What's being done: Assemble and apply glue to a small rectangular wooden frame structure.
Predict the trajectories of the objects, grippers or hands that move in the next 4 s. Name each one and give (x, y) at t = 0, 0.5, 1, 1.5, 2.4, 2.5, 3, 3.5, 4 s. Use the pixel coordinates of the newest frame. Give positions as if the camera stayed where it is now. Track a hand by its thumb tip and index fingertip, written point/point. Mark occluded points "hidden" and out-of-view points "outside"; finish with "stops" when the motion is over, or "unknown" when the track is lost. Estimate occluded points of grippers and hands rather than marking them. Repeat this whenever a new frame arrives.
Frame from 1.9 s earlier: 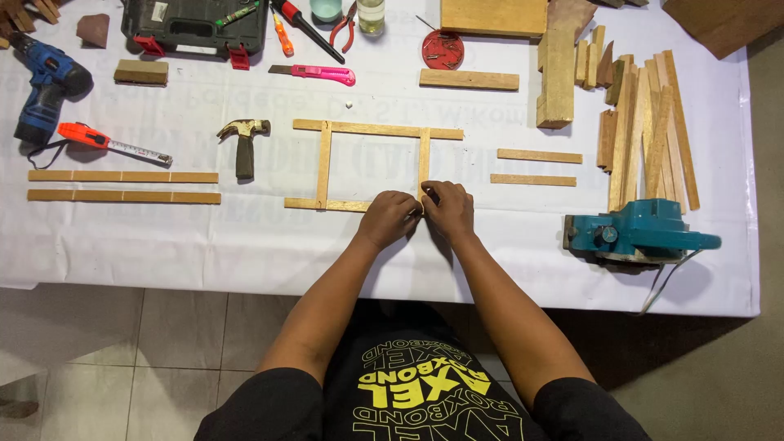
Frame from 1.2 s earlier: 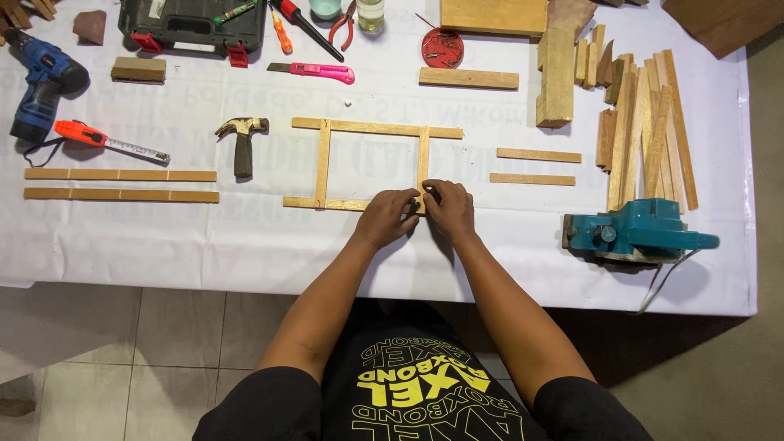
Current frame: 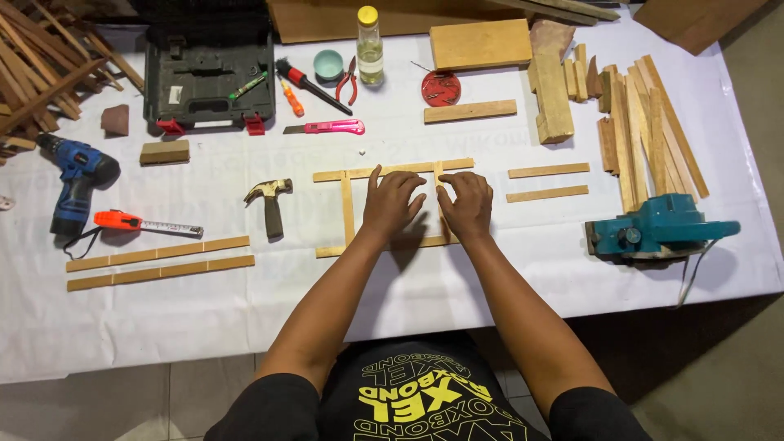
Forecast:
small nail: hidden hidden hidden hidden hidden hidden (453, 100) (443, 150) (439, 167)
left hand: (423, 197)/(422, 182) (448, 133)/(445, 119) (445, 103)/(440, 94) (445, 104)/(442, 94) (446, 98)/(442, 97) (446, 99)/(442, 100) (449, 103)/(445, 103) (442, 152)/(437, 151) (436, 187)/(423, 181)
right hand: (439, 190)/(442, 179) (460, 133)/(463, 123) (455, 105)/(457, 96) (450, 106)/(449, 96) (448, 102)/(449, 98) (448, 104)/(449, 100) (453, 102)/(455, 103) (446, 149)/(446, 152) (443, 162)/(444, 163)

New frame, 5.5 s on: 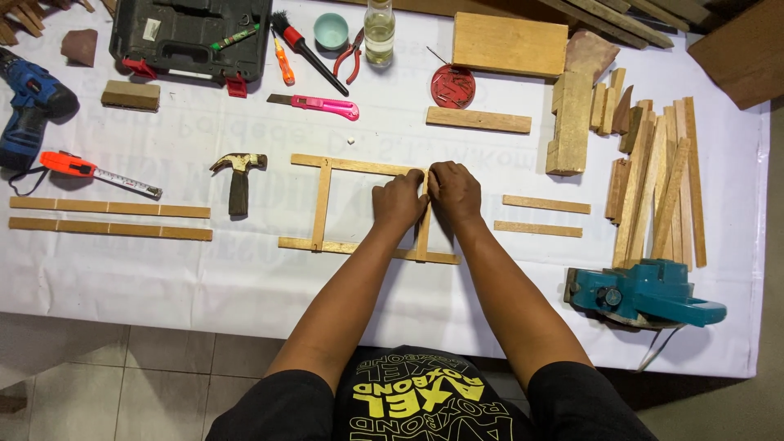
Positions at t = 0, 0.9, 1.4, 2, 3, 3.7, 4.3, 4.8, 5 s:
claw hammer: (239, 179) (239, 179) (239, 179) (239, 179) (266, 175) (305, 168) (419, 184) (470, 181) (470, 175)
left hand: (427, 198)/(419, 178) (424, 199)/(414, 176) (389, 195)/(382, 177) (254, 181)/(249, 163) (252, 187)/(252, 166) (293, 160)/(293, 132) (416, 187)/(411, 158) (438, 203)/(425, 176) (436, 200)/(418, 183)
right hand: (430, 173)/(434, 170) (431, 173)/(434, 162) (391, 189)/(396, 179) (263, 181)/(270, 167) (261, 195)/(281, 182) (305, 190)/(320, 167) (416, 197)/(431, 177) (460, 193)/(465, 184) (460, 187)/(464, 177)

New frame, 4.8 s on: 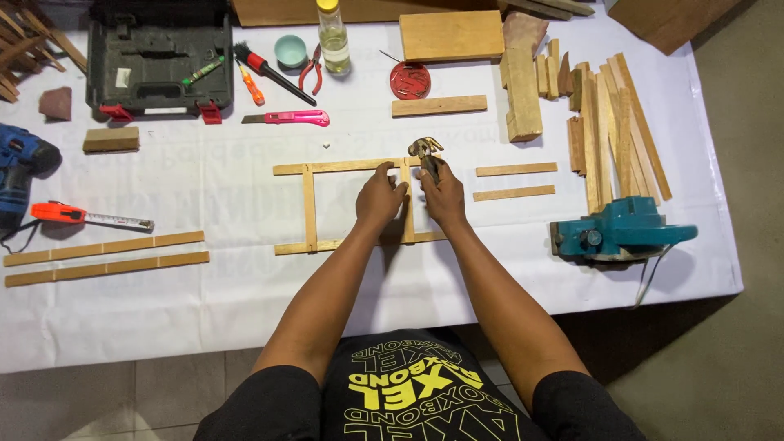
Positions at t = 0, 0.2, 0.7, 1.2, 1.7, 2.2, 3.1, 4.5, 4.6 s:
claw hammer: (428, 158) (427, 154) (423, 154) (419, 156) (420, 156) (417, 157) stops
left hand: (405, 186)/(389, 166) (402, 184)/(384, 173) (400, 187)/(387, 181) (406, 185)/(395, 180) (405, 185)/(394, 180) (405, 184)/(393, 169) stops

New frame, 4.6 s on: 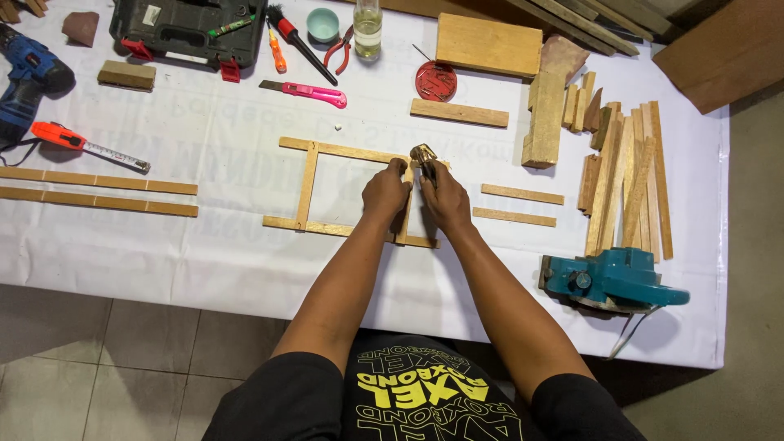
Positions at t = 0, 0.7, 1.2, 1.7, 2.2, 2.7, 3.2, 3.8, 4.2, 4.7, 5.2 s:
claw hammer: (426, 162) (375, 144) (319, 155) (270, 157) (270, 162) (262, 161) stops
left hand: (411, 183)/(401, 166) (375, 148)/(364, 128) (309, 143)/(312, 130) (260, 149)/(265, 138) (260, 155)/(266, 142) (313, 154)/(318, 138) (403, 219)/(408, 201) (416, 236)/(416, 227) (420, 237)/(427, 218) (419, 239)/(425, 218) (417, 236)/(416, 222)
right hand: (423, 179)/(430, 162) (377, 166)/(390, 145) (309, 175)/(332, 160) (261, 178)/(285, 161) (262, 185)/(287, 168) (314, 177)/(323, 162) (427, 217)/(428, 205) (430, 236)/(435, 228) (434, 236)/(437, 228) (431, 235)/(435, 225) (427, 239)/(434, 226)

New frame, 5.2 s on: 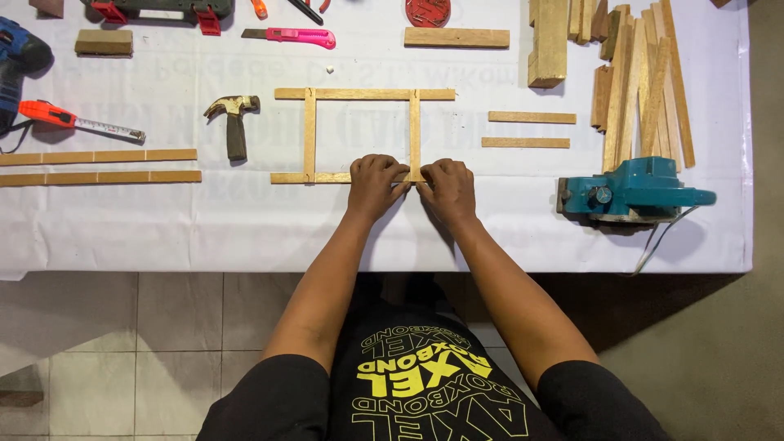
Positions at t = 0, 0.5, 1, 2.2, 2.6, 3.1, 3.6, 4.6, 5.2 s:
left hand: (408, 185)/(405, 171) (408, 184)/(404, 172) (408, 184)/(403, 172) (440, 144)/(433, 118) (440, 86)/(434, 61) (437, 33)/(431, 14) (436, 22)/(433, 13) (437, 24)/(433, 17) (429, 24)/(425, 18)
right hand: (418, 186)/(424, 172) (415, 185)/(422, 172) (415, 184)/(421, 172) (444, 138)/(451, 124) (445, 87)/(452, 73) (449, 33)/(453, 24) (444, 27)/(448, 20) (444, 30)/(451, 24) (439, 27)/(440, 16)

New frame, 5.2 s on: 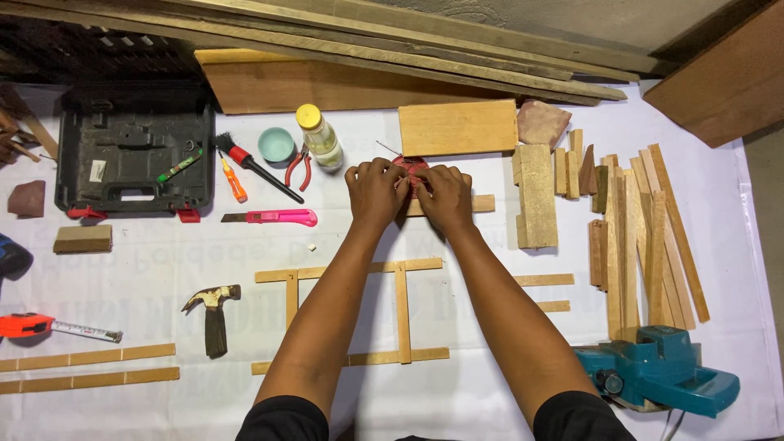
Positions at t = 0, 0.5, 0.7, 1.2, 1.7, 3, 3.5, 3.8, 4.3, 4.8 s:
small nail: hidden (407, 229) (408, 249) (416, 307) (404, 338) (398, 344) (402, 344) (402, 344) hidden hidden
left hand: (406, 180)/(402, 173) (405, 234)/(398, 229) (405, 258)/(399, 253) (404, 320)/(408, 312) (403, 361)/(402, 333) (400, 354)/(397, 330) (400, 356)/(395, 320) (396, 360)/(385, 325) (332, 352)/(320, 332) (232, 342)/(215, 318)
right hand: (417, 184)/(417, 173) (411, 236)/(412, 230) (411, 259)/(413, 251) (416, 318)/(420, 305) (408, 344)/(410, 336) (399, 354)/(402, 346) (404, 353)/(410, 337) (411, 364)/(421, 343) (338, 367)/(342, 344) (233, 349)/(235, 328)

